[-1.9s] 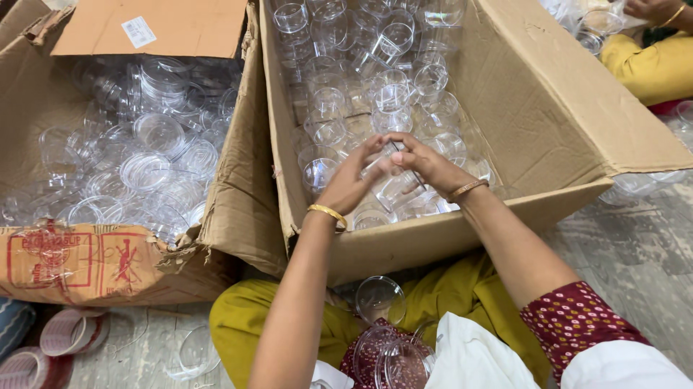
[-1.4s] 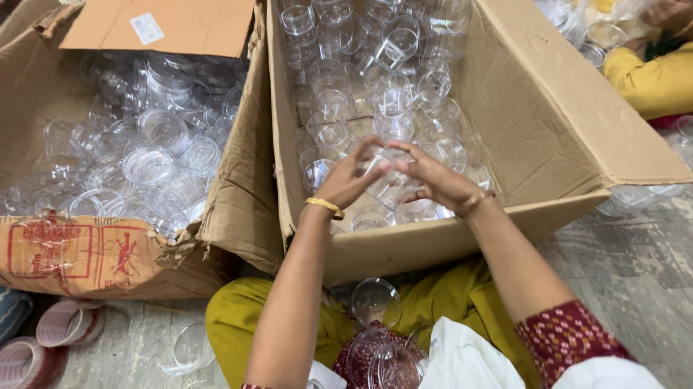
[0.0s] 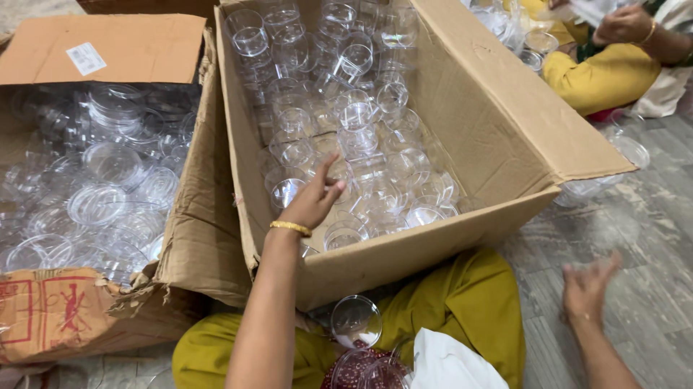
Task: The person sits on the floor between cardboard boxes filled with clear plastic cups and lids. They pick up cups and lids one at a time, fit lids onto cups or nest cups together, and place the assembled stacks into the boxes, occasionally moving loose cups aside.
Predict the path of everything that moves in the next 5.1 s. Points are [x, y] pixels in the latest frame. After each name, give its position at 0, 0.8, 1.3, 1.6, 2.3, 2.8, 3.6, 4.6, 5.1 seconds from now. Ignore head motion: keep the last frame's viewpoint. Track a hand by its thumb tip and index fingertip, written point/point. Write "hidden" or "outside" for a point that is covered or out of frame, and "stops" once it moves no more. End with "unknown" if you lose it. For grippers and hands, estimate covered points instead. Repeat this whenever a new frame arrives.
clear plastic cup: hidden hidden [340, 198] [338, 196] [333, 177] [333, 191] [342, 189] stops
clear round plastic lid: [356, 322] [348, 324] [349, 339] [354, 342] [372, 171] [361, 193] stops
left hand: [344, 186]/[335, 154] [344, 215]/[343, 199] [350, 225]/[357, 205] [353, 231]/[344, 220] [308, 149]/[306, 131] [300, 161]/[311, 153] [323, 163]/[328, 165] [326, 166]/[330, 167] [330, 170]/[329, 162]
right hand: [565, 271]/[614, 255] [363, 348]/[354, 312] [367, 336]/[357, 321] [361, 333]/[353, 325] [373, 175]/[381, 160] [354, 212]/[363, 187] [351, 221]/[358, 154] [352, 224]/[357, 158] [355, 226]/[356, 160]

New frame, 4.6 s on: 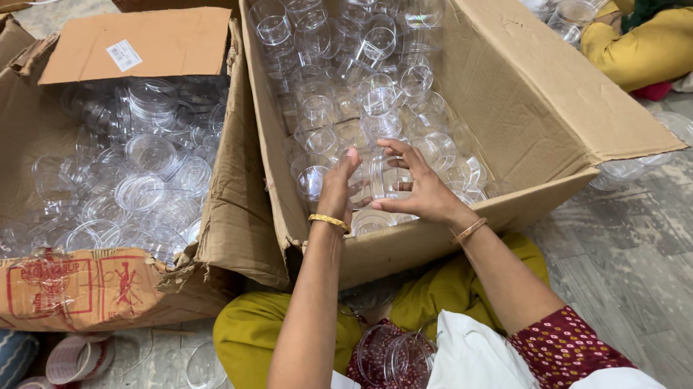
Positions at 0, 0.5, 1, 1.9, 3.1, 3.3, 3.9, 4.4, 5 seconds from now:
clear plastic cup: [365, 177] [367, 178] [385, 176] [437, 176] [571, 297] stops
clear round plastic lid: [384, 175] [384, 176] [385, 156] [465, 179] [575, 304] stops
clear plastic cup: hidden hidden hidden hidden [355, 130] [372, 143] [345, 169] [338, 182] [353, 190]
clear round plastic lid: [381, 351] [381, 351] [381, 351] [381, 351] [381, 351] [381, 351] [395, 315] [381, 175] [377, 185]
left hand: [350, 153]/[353, 154] [354, 157]/[352, 148] [403, 190]/[375, 134] [355, 159]/[341, 121] [346, 136]/[339, 151] [351, 147]/[346, 151] [297, 165]/[311, 146] [301, 162]/[326, 158] [339, 169]/[334, 160]
right hand: [376, 209]/[380, 144] [379, 211]/[380, 146] [409, 175]/[396, 136] [440, 218]/[476, 143] [527, 269]/[528, 262] [391, 334]/[382, 288] [409, 303]/[394, 293] [371, 200]/[380, 171] [371, 214]/[382, 138]

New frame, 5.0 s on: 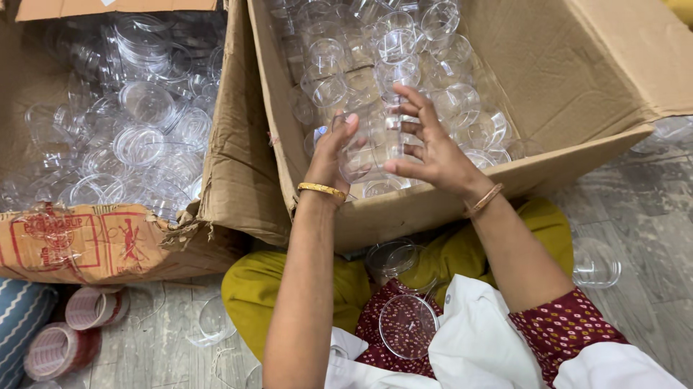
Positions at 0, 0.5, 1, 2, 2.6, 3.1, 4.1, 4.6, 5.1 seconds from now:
clear plastic cup: [365, 145] [363, 144] [365, 148] [365, 148] [366, 153] [373, 158] [388, 156] stops
clear round plastic lid: [394, 138] [387, 139] [389, 145] [387, 148] [388, 153] [398, 157] [407, 144] stops
left hand: [350, 121]/[344, 112] [351, 125]/[344, 112] [354, 128]/[348, 111] [357, 126]/[352, 104] [350, 126]/[350, 101] [377, 152]/[365, 113] [377, 128]/[373, 112] [426, 174]/[384, 102] [422, 176]/[386, 102]
right hand: [385, 172]/[400, 86] [379, 182]/[383, 102] [382, 187]/[389, 106] [379, 192]/[391, 109] [379, 194]/[386, 112] [387, 200]/[389, 115] [404, 140]/[395, 102] [407, 125]/[390, 101] [408, 125]/[389, 106]

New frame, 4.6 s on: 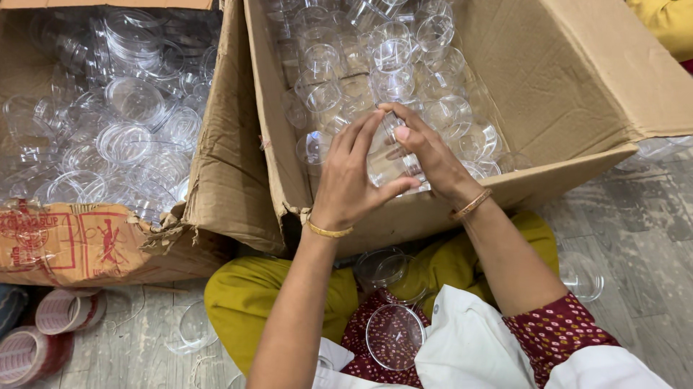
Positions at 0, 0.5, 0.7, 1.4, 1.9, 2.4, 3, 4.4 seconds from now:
clear plastic cup: [382, 158] [383, 162] [389, 165] [391, 165] [389, 168] [387, 169] [392, 159] [400, 153]
clear round plastic lid: [404, 149] [405, 153] [408, 159] [408, 158] [405, 162] [403, 162] [411, 154] [430, 150]
left hand: [418, 184]/[378, 110] [414, 185]/[380, 110] [418, 200]/[376, 118] [409, 195]/[375, 120] [409, 198]/[374, 124] [408, 196]/[372, 125] [409, 192]/[383, 112] [395, 197]/[375, 106]
right hand: [401, 134]/[384, 109] [402, 134]/[383, 115] [392, 130]/[385, 117] [392, 134]/[387, 123] [386, 139]/[381, 127] [385, 139]/[379, 125] [404, 146]/[386, 108] [449, 140]/[417, 118]

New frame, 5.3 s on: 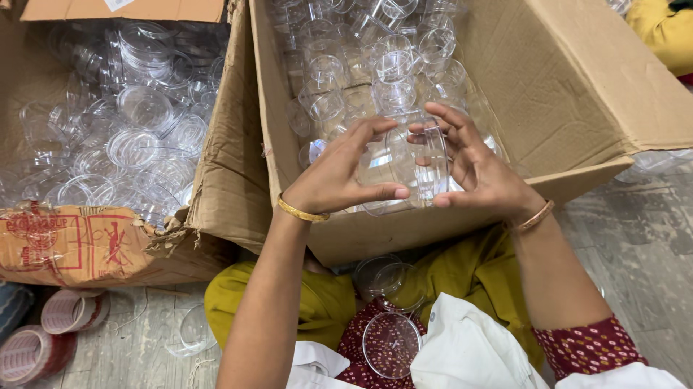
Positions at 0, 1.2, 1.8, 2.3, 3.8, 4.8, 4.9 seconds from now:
clear plastic cup: [394, 168] [383, 175] [384, 180] [385, 183] [372, 188] [395, 195] [397, 197]
clear round plastic lid: [420, 160] [410, 167] [409, 176] [409, 177] [402, 181] [419, 189] [420, 191]
left hand: [404, 200]/[393, 123] [405, 207]/[394, 122] [397, 195]/[393, 126] [399, 210]/[396, 132] [383, 195]/[384, 144] [424, 231]/[389, 151] [427, 237]/[391, 153]
right hand: [436, 208]/[430, 106] [417, 213]/[404, 124] [415, 228]/[399, 134] [413, 227]/[402, 130] [413, 234]/[382, 142] [414, 205]/[396, 133] [417, 212]/[393, 140]

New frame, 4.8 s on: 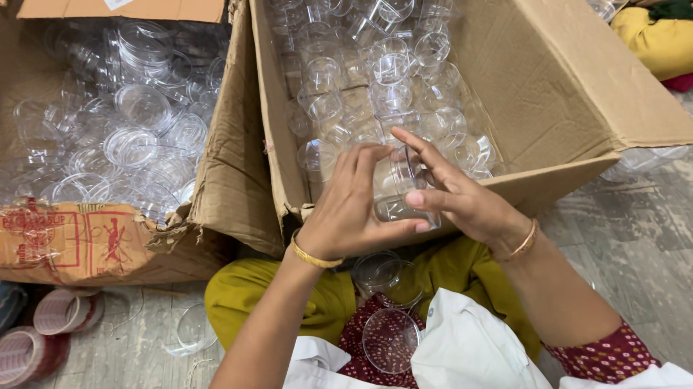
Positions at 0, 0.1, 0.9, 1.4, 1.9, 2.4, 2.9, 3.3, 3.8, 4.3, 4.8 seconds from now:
clear plastic cup: [394, 192] [396, 194] [405, 194] [404, 193] [398, 180] [393, 168] [395, 170] [395, 168] [400, 174] [381, 170] [384, 174]
clear round plastic lid: [418, 186] [419, 188] [420, 185] [417, 178] [414, 171] [408, 160] [410, 162] [411, 162] [415, 169] [386, 149] [399, 155]
left hand: [423, 227]/[389, 149] [426, 233]/[390, 151] [425, 242]/[392, 144] [430, 236]/[383, 142] [430, 209]/[385, 134] [423, 202]/[373, 119] [419, 204]/[375, 128] [417, 205]/[374, 127] [427, 205]/[388, 125] [343, 137]/[360, 128] [376, 158]/[366, 120]
right hand: [414, 201]/[395, 132] [417, 208]/[391, 138] [423, 202]/[394, 141] [415, 180]/[390, 137] [410, 149]/[382, 126] [404, 147]/[384, 109] [400, 139]/[380, 110] [395, 136]/[377, 116] [405, 139]/[387, 114] [387, 197]/[399, 133] [401, 190]/[397, 148]

